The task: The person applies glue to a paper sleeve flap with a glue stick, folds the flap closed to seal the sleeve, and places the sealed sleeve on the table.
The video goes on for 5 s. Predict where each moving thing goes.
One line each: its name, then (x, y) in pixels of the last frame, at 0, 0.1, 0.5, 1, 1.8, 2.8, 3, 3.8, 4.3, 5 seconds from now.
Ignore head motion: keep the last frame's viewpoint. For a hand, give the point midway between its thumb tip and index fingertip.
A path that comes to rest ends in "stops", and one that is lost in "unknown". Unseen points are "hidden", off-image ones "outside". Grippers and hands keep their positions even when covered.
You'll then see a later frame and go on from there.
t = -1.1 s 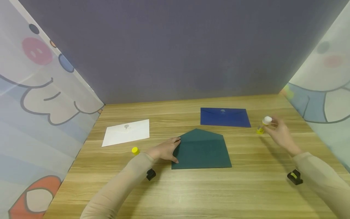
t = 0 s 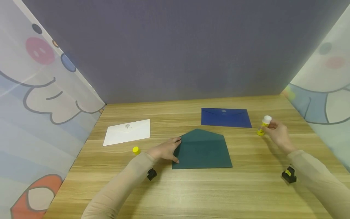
yellow glue stick: (264, 125) (264, 125) (255, 123) (238, 123) (216, 134) (205, 139) (205, 136) (201, 138) (195, 140) (193, 142)
right hand: (268, 125) (267, 124) (257, 121) (239, 122) (216, 136) (206, 141) (205, 139) (198, 140) (192, 142) (190, 145)

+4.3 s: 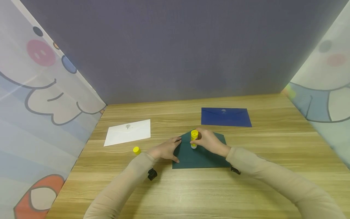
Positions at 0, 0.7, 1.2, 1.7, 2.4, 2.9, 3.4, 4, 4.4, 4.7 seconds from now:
yellow glue stick: (194, 139) (192, 142) (201, 141) (206, 141) (191, 142) (194, 142) (206, 141) (198, 142) (194, 142) (198, 143)
right hand: (192, 142) (190, 144) (199, 144) (204, 144) (189, 145) (191, 145) (204, 145) (196, 147) (191, 146) (196, 146)

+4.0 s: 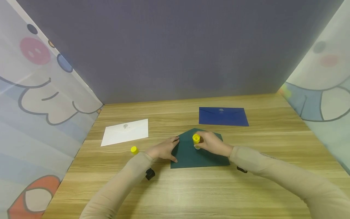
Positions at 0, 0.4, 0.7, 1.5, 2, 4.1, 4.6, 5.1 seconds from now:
yellow glue stick: (196, 142) (192, 142) (196, 142) (209, 141) (213, 145) (261, 121) (268, 122) (268, 122)
right hand: (194, 146) (189, 146) (194, 146) (208, 145) (216, 146) (266, 119) (273, 119) (273, 120)

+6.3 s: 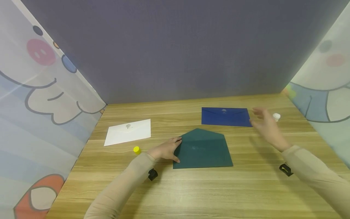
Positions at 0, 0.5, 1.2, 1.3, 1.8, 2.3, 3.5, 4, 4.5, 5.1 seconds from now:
right hand: (256, 115) (231, 128) (221, 139) (221, 139) (220, 140) (220, 141) (220, 145) (221, 149) (221, 151) (220, 153)

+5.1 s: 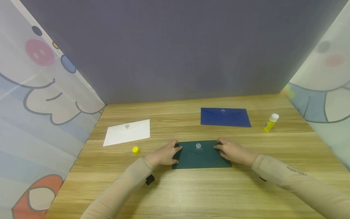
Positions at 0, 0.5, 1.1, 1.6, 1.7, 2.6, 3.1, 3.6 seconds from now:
right hand: (219, 153) (200, 159) (193, 162) (202, 161) (204, 161) (194, 164) (202, 164) (206, 164)

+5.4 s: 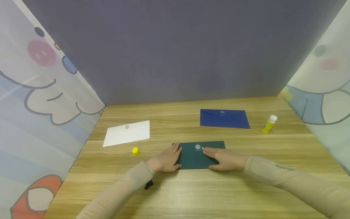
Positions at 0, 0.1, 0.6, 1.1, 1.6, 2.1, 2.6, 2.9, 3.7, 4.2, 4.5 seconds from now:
right hand: (206, 163) (207, 163) (203, 165) (194, 165) (196, 165) (208, 163) (209, 158) (213, 150) (229, 150) stops

